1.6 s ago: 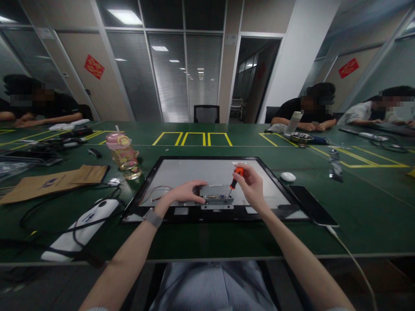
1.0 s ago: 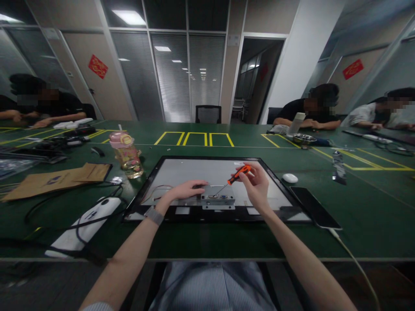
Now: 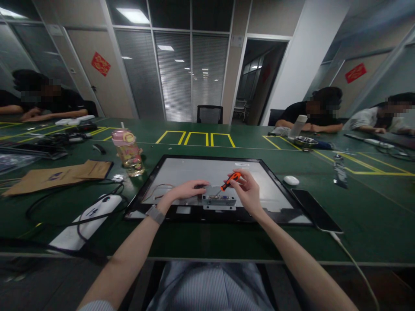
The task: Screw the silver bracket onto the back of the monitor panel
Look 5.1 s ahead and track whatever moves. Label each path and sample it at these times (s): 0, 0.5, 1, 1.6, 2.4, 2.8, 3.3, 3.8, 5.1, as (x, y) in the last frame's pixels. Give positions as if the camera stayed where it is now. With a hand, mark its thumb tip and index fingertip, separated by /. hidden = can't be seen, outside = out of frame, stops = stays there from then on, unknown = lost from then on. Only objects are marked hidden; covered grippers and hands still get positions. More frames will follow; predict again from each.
right hand: (232, 181)/(234, 173) (231, 183)/(233, 173) (226, 183)/(224, 171) (219, 182)/(217, 171) (227, 179)/(223, 166) (231, 178)/(226, 166) (228, 181)/(225, 166) (227, 181)/(224, 169) (231, 179)/(224, 176)

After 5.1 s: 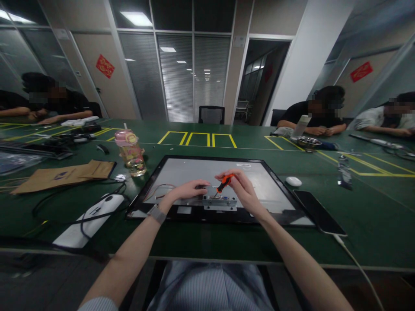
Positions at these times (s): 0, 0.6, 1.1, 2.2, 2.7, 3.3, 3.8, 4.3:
right hand: (232, 179)/(225, 176) (230, 180)/(223, 173) (228, 184)/(224, 169) stops

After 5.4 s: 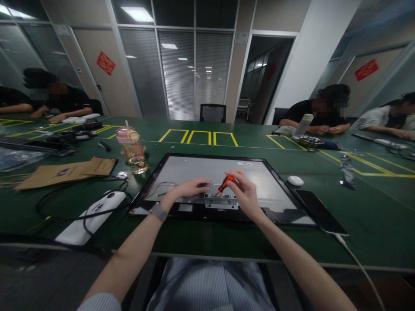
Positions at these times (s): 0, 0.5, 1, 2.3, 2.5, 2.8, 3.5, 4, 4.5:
right hand: (229, 182)/(224, 173) (228, 184)/(226, 179) (231, 185)/(226, 175) (228, 184)/(226, 175) (230, 182)/(226, 178) (235, 176)/(227, 171) stops

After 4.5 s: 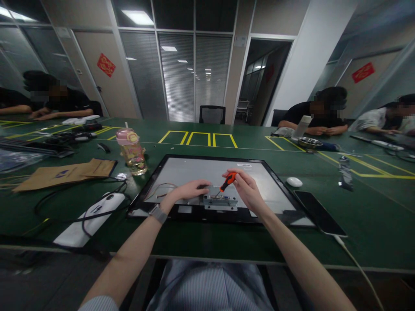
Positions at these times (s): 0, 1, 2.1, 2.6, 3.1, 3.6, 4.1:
right hand: (236, 176)/(230, 172) (234, 179)/(227, 176) (232, 183)/(225, 179) (232, 182)/(227, 180) (233, 182)/(227, 180) (233, 181)/(226, 177) (232, 181)/(227, 176)

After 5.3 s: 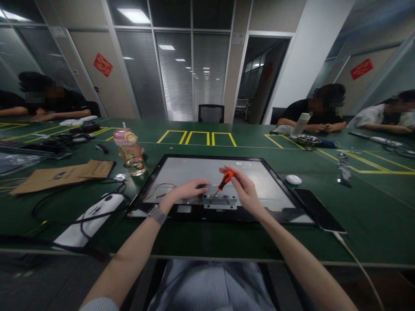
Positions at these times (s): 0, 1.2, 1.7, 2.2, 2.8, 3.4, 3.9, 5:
left hand: (209, 190)/(212, 184) (205, 198)/(209, 184) stops

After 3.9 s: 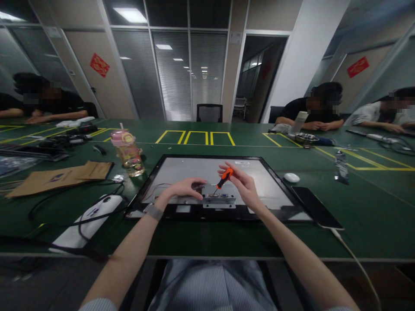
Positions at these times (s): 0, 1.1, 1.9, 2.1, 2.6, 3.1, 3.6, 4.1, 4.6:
right hand: (232, 177)/(226, 163) (232, 177)/(227, 163) (230, 179)/(225, 170) (233, 177)/(226, 165) (232, 177)/(226, 166) (228, 180)/(224, 172) (230, 178)/(227, 174) stops

